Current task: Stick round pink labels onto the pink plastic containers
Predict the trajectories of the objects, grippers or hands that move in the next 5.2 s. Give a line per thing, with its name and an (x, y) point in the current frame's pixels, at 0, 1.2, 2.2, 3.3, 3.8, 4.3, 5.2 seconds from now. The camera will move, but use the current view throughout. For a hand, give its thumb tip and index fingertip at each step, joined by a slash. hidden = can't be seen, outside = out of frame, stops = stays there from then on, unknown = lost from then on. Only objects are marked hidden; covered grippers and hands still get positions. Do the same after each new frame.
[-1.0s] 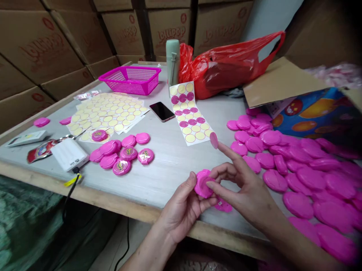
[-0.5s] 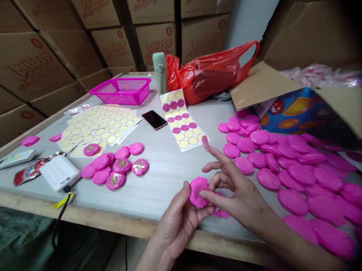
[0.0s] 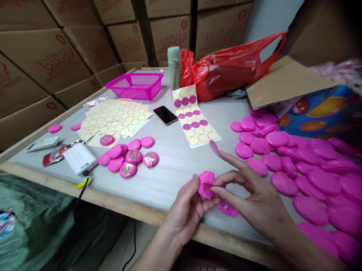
round pink label: (214, 148) (211, 150) (211, 152) (211, 151) (209, 153) (211, 151) (217, 139)
left hand: (198, 174)/(212, 176) (199, 174)/(214, 178) (197, 174)/(215, 177) (200, 175)/(217, 175) (199, 174)/(217, 175) (200, 174)/(217, 175) (197, 175)/(217, 182)
right hand: (215, 186)/(219, 153) (215, 185)/(214, 150) (211, 181)/(215, 153) (212, 184)/(213, 152) (212, 184)/(212, 154) (212, 185)/(213, 152) (209, 191)/(218, 145)

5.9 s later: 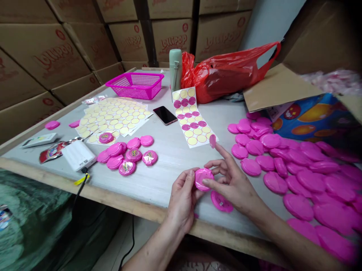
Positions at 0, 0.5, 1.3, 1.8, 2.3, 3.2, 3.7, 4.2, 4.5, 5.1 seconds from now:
round pink plastic container: (204, 179) (204, 178) (211, 185) (231, 187) stops
round pink plastic container: (150, 157) (150, 157) (150, 157) (147, 158) (194, 182) (207, 184) (208, 189) (194, 177) (197, 180) (203, 185)
round pink label: (204, 178) (203, 178) (212, 185) (232, 192) hidden hidden hidden hidden hidden hidden
round pink label: (213, 141) (206, 145) (214, 141) (208, 145) (202, 150) (212, 145) (206, 149) (212, 171) (209, 187) (206, 188)
left hand: (198, 169)/(200, 170) (199, 172)/(198, 166) (213, 192)/(206, 169) (164, 168)/(161, 154) (200, 192)/(189, 165) (202, 185)/(209, 173) (201, 181)/(209, 171) (187, 169)/(194, 169) (190, 170)/(200, 172) (198, 173)/(209, 181)
right hand: (204, 177)/(215, 143) (206, 198)/(208, 149) (217, 180)/(217, 142) unknown

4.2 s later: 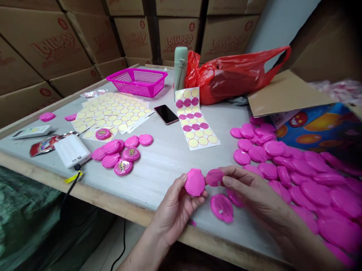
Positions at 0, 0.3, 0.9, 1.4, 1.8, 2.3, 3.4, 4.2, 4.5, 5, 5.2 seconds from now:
round pink plastic container: (195, 183) (197, 187) (204, 193) (204, 193) (204, 194) (203, 193) (207, 196) (210, 196) (207, 194) (237, 203) (233, 218)
round pink label: (214, 178) (211, 195) (208, 196) (208, 194) (207, 194) (205, 194) (205, 198) (211, 195) (207, 192) (236, 199) hidden
left hand: (187, 173)/(195, 174) (191, 174)/(202, 177) (199, 179)/(211, 188) (199, 179)/(212, 188) (198, 180)/(211, 188) (196, 178)/(210, 184) (196, 180)/(213, 191) (205, 185)/(217, 195) (198, 178)/(214, 190) (173, 176)/(174, 169) (187, 184)/(184, 175)
right hand: (220, 176)/(216, 176) (215, 188)/(217, 197) (211, 189)/(214, 198) (211, 186)/(213, 194) (211, 186)/(212, 192) (209, 191)/(208, 190) (207, 201)/(202, 175) (197, 204)/(196, 168) (203, 217)/(200, 165) (225, 212)/(224, 188) (215, 226)/(209, 198)

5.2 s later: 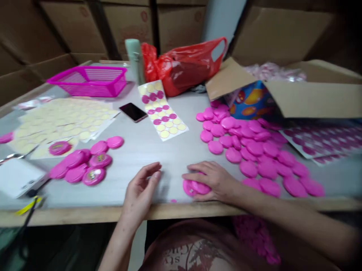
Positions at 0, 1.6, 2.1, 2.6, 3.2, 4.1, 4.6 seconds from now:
round pink plastic container: (200, 186) outside hidden hidden hidden hidden hidden
round pink plastic container: (191, 187) outside hidden hidden hidden hidden hidden
sheet of round pink labels: (161, 111) (161, 111) (161, 111) (163, 127) (177, 175) stops
round pink label: (173, 116) (173, 116) (173, 116) (179, 132) (196, 159) (191, 164) (191, 164)
round pink label: (165, 119) (165, 119) (165, 119) (172, 133) (181, 170) (179, 172) (182, 173)
round pink label: (157, 122) (157, 122) (157, 122) (162, 143) (170, 179) (168, 180) (172, 180)
left hand: (159, 172)/(158, 165) (277, 264)/(273, 227) (129, 174)/(131, 166) (145, 160)/(152, 154) (170, 165)/(175, 154) (167, 160)/(173, 155) (168, 159)/(173, 153)
right hand: (191, 198)/(183, 178) outside/(276, 242) (189, 151)/(185, 144) (178, 144)/(176, 143) (190, 161)/(188, 152) (196, 159)/(188, 157) (193, 158)/(188, 153)

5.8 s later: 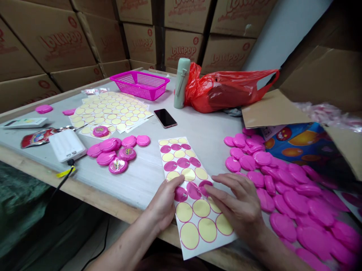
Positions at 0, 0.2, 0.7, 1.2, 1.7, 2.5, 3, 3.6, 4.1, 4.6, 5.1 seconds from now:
round pink plastic container: (143, 140) (143, 140) (143, 140) (143, 140) (143, 140) (143, 140) (143, 140) (143, 140) (143, 140) (149, 141) (198, 198)
sheet of round pink labels: (194, 193) (196, 195) (195, 193) (198, 191) (195, 194) (195, 192) (194, 185) (201, 192) (224, 125) (223, 128) (223, 128)
round pink label: (206, 188) (208, 192) (207, 190) hidden hidden hidden (207, 160) hidden hidden (232, 154) (235, 156)
round pink label: (193, 191) (196, 194) (194, 192) (199, 190) (201, 195) hidden hidden hidden hidden (268, 144) (265, 147)
round pink label: (180, 194) (182, 196) (181, 195) (185, 197) (188, 201) (193, 207) (191, 200) (189, 207) (208, 191) (223, 178) (230, 178)
left hand: (189, 176)/(194, 174) (191, 176)/(194, 173) (189, 174)/(191, 169) (194, 174)/(196, 167) (200, 175)/(201, 171) (197, 173)/(202, 174) (201, 182)/(200, 173) (198, 182)/(193, 175) (216, 138)/(206, 132) (158, 145)/(155, 132) (210, 211)/(197, 188)
right hand: (215, 189)/(208, 185) (214, 187)/(207, 183) (216, 186)/(210, 180) (217, 189)/(218, 169) (211, 190)/(204, 179) (208, 198)/(214, 181) (205, 193)/(213, 170) (201, 201)/(194, 197) unknown

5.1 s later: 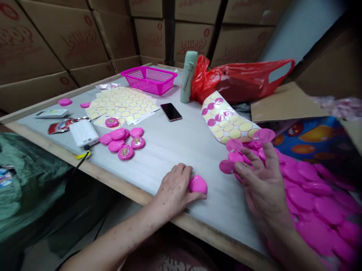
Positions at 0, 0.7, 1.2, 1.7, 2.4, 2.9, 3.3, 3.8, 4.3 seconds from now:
round pink plastic container: (197, 186) (232, 212) (202, 180) (202, 180) (206, 184) stops
round pink label: (234, 146) (232, 146) (236, 141) (213, 148) (211, 151) (212, 150) stops
round pink label: (264, 136) (265, 137) (259, 131) (233, 137) (226, 140) (224, 141) (224, 141) (223, 142) (220, 143)
round pink label: (227, 166) (222, 167) (236, 165) (213, 186) (210, 189) (208, 187) stops
left hand: (207, 197)/(196, 176) (247, 211)/(247, 206) (209, 186)/(200, 167) (196, 167)/(205, 170) (198, 169)/(212, 178) (200, 169)/(214, 180) stops
right hand: (234, 164)/(264, 139) (232, 166)/(262, 144) (241, 163)/(263, 136) (220, 180)/(240, 143) (216, 181)/(233, 146) (214, 180)/(230, 146) (213, 182)/(230, 148) (212, 179)/(228, 147) (212, 179)/(225, 148)

